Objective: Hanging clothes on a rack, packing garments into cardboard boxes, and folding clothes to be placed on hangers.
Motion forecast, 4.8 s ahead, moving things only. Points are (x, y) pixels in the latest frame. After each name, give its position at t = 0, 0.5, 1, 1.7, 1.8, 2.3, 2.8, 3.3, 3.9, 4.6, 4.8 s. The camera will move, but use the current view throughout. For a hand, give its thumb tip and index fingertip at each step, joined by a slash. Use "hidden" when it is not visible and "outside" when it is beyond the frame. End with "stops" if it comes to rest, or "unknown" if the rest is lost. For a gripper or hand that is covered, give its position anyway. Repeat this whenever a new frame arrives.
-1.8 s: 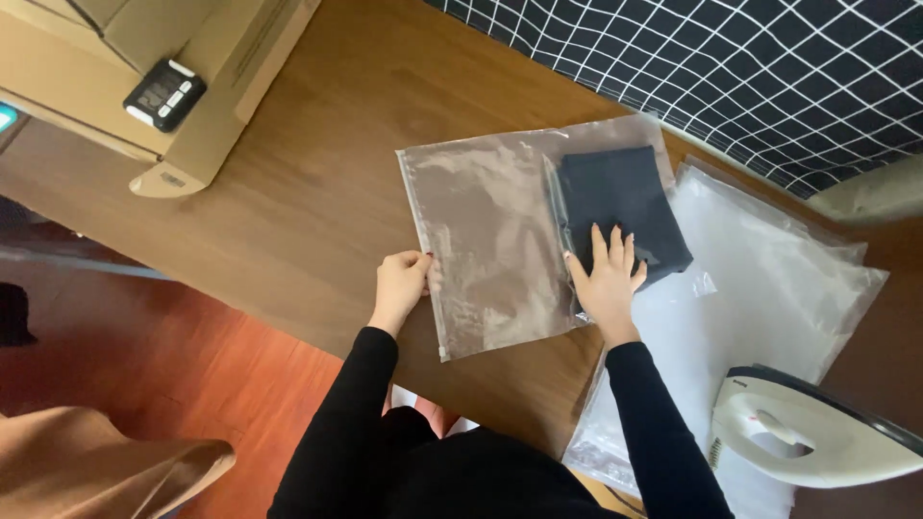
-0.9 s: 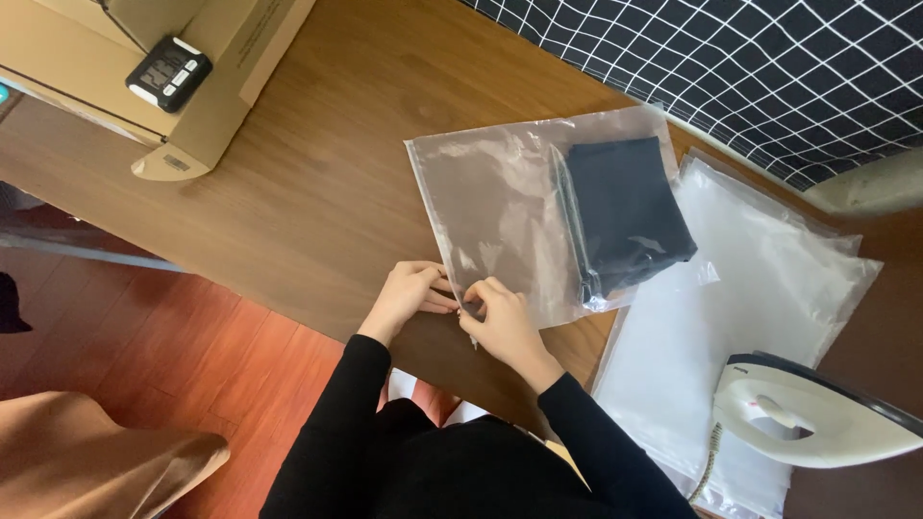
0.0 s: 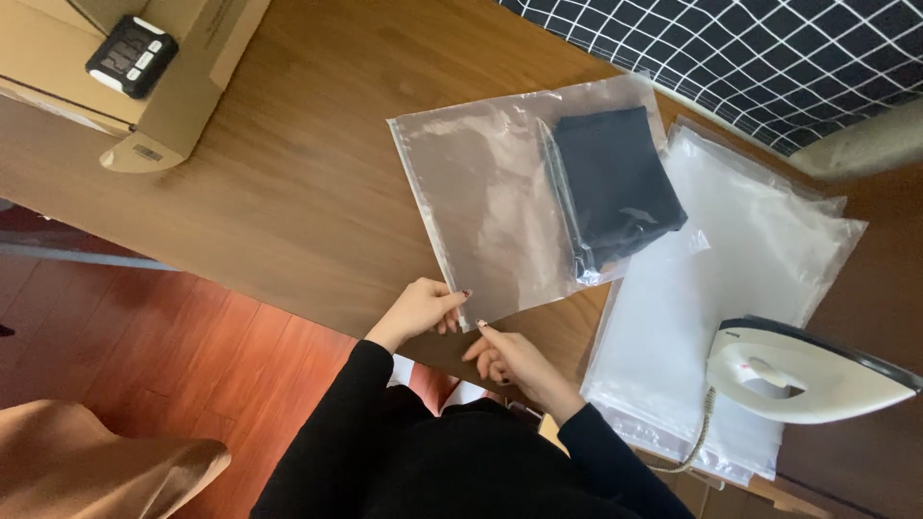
left hand: (466, 299)/(458, 320) (470, 320)/(463, 332) (474, 306)/(468, 315) (437, 236)/(435, 248) (437, 236)/(435, 249) (446, 234)/(440, 248) (411, 182)/(407, 191) (394, 151)/(395, 168) (422, 192)/(430, 205) (447, 243)/(441, 251) (446, 246)/(437, 256)
right hand: (480, 325)/(468, 356) (473, 317)/(464, 332) (485, 320)/(482, 337) (516, 329)/(514, 352) (511, 308)/(513, 330) (454, 254)/(467, 276) (465, 264)/(482, 291) (470, 268)/(490, 296) (466, 264)/(485, 293) (456, 260)/(470, 282) (453, 262)/(468, 277)

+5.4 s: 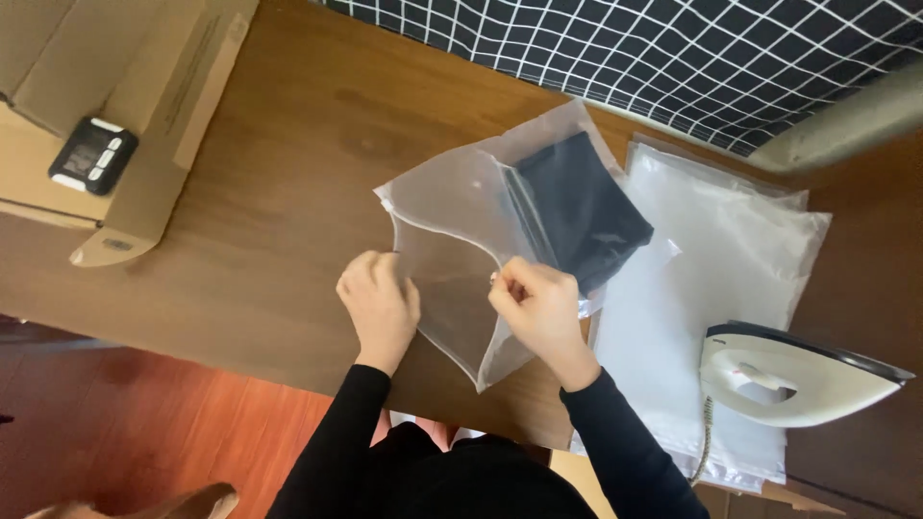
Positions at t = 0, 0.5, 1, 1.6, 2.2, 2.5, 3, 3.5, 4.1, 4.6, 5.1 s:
clear plastic zip bag: (508, 238) (515, 236) (503, 239) (501, 238) (497, 250) (522, 247) (547, 248) (578, 241) (595, 241) (573, 243) (571, 240)
black shorts: (577, 213) (577, 213) (581, 210) (586, 207) (548, 234) (463, 277) (342, 279) (305, 246) (299, 242) (284, 238) (261, 240)
left hand: (404, 282)/(393, 257) (526, 234)/(502, 216) (552, 203)/(511, 210) (580, 199)/(556, 198) (529, 217)/(506, 207) (444, 259)/(431, 248) (286, 248)/(283, 246) (219, 203)/(209, 207) (212, 193)/(193, 192) (430, 233)/(423, 205) (396, 217)/(380, 194)
right hand: (499, 276)/(509, 300) (497, 277)/(512, 308) (636, 191)/(648, 190) (635, 196)/(637, 204) (661, 207)/(656, 211) (677, 214)/(672, 217) (690, 199)/(683, 211) (724, 186)/(722, 194) (752, 177)/(751, 181) (572, 231)/(598, 205) (574, 244)/(599, 220)

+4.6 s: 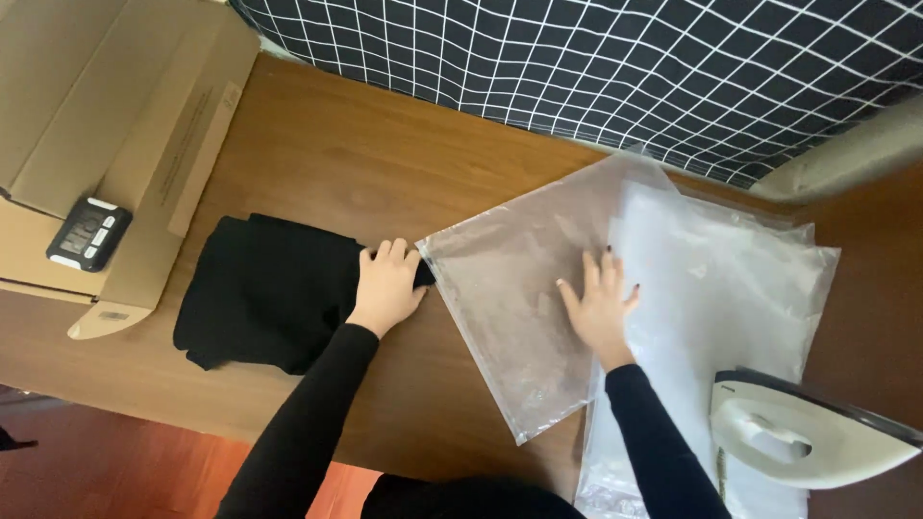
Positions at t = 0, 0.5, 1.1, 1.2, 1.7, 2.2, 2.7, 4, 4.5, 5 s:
clear plastic zip bag: (565, 296) (561, 292) (551, 290) (555, 291) (596, 323) (631, 350) (610, 350) (696, 356) (694, 361) (707, 336)
black shorts: (281, 293) (262, 296) (299, 284) stops
white clothes iron: (808, 432) (808, 432) (808, 432) (808, 432) (842, 427) outside outside outside outside (908, 404)
left hand: (419, 292)/(411, 265) (384, 278)/(367, 257) (484, 243)/(463, 225) (490, 247)/(469, 243) (547, 302)/(544, 304) (607, 361)/(606, 358) (648, 382)/(619, 336) (845, 386)/(812, 386) (776, 403)/(771, 383) (646, 411)/(636, 367)
right hand: (564, 284)/(589, 257) (565, 297)/(591, 272) (766, 455)/(878, 482) (776, 476)/(874, 504) (805, 445)/(808, 451) (901, 498)/(901, 508) outside outside outside (808, 401)/(812, 412)

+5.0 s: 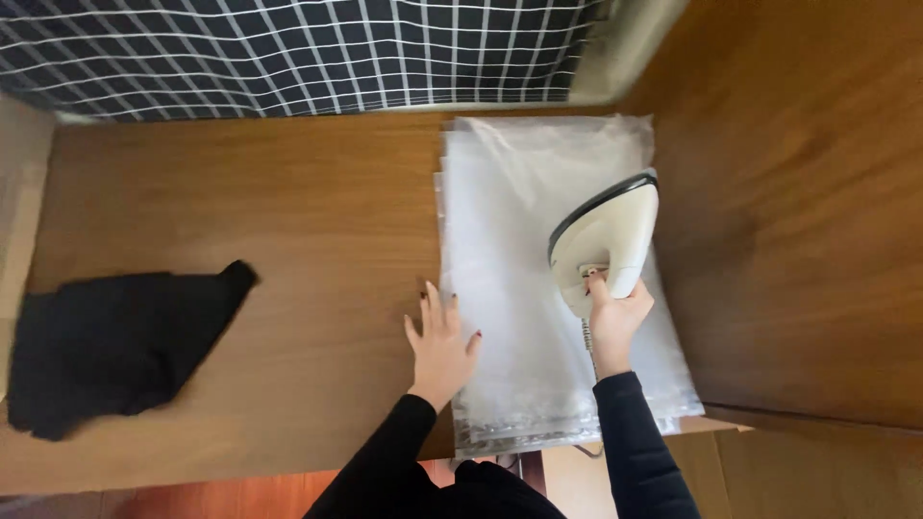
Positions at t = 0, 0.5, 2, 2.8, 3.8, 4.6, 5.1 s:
black shorts: (113, 349) (113, 349) (204, 299) (212, 291) (162, 252) (245, 329) (246, 328)
white clothes iron: (603, 242) (592, 276) (521, 278) stops
left hand: (477, 336)/(453, 298) (450, 343)/(434, 309) (90, 377)/(80, 391) (47, 325)/(55, 324) (49, 340)/(64, 341) (126, 357)/(95, 353) (151, 346)/(125, 323)
right hand: (591, 275)/(593, 283) (570, 300)/(579, 294) (196, 361)/(173, 343) (131, 296)/(123, 290) (27, 130)/(39, 128) (142, 303)/(135, 261) (173, 232)/(178, 192)

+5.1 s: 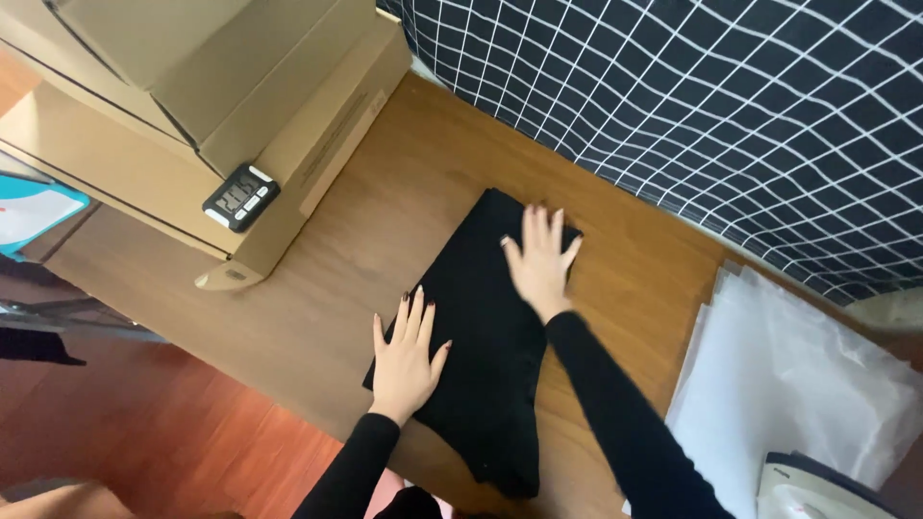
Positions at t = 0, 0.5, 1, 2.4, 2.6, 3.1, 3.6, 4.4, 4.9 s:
black shorts: (476, 343) (477, 343) (495, 344) (479, 318) (502, 303) (501, 273) (499, 279) (501, 317) (498, 309)
left hand: (449, 340)/(432, 303) (449, 341)/(431, 305) (477, 380)/(450, 341) (452, 231)/(438, 238) (438, 215)/(428, 219) (431, 205)/(404, 212) (413, 307)/(397, 317) (362, 299)/(348, 304) (495, 233)/(486, 199)
right hand: (501, 243)/(522, 211) (525, 264)/(553, 234) (506, 283)/(522, 249) (515, 225)/(514, 226) (617, 230)/(614, 227) (591, 256)/(627, 276) (511, 341)/(539, 340) (650, 430)/(648, 436) (534, 246)/(562, 218)

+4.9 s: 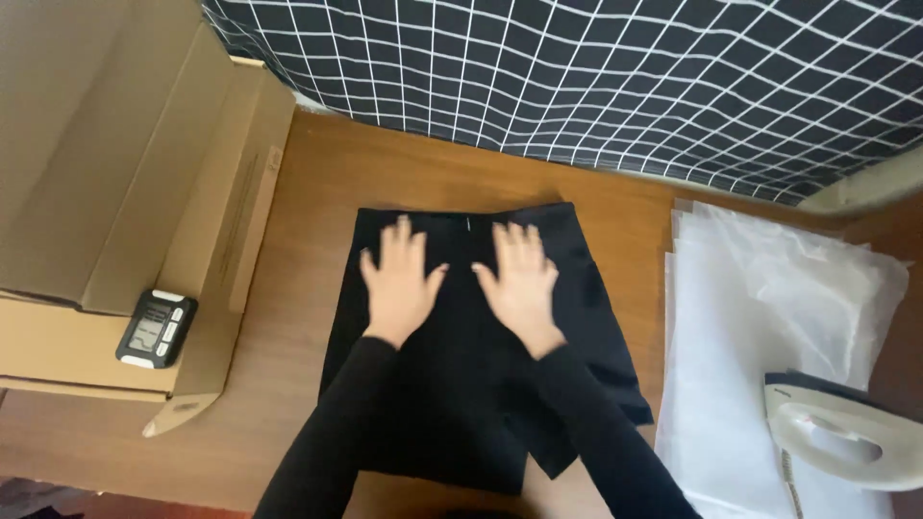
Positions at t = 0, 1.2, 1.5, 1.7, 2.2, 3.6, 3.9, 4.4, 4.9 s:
black shorts: (469, 346) (482, 342) (479, 350) (475, 363) (454, 439) outside outside outside outside
left hand: (439, 270)/(418, 238) (378, 234)/(366, 225) (375, 241)/(373, 238) (383, 256)/(380, 254) (357, 358)/(351, 371) outside unknown
right hand: (484, 268)/(502, 230) (572, 239)/(578, 231) (583, 255)/(578, 257) (563, 244)/(564, 251) (453, 311)/(437, 302) outside outside outside outside

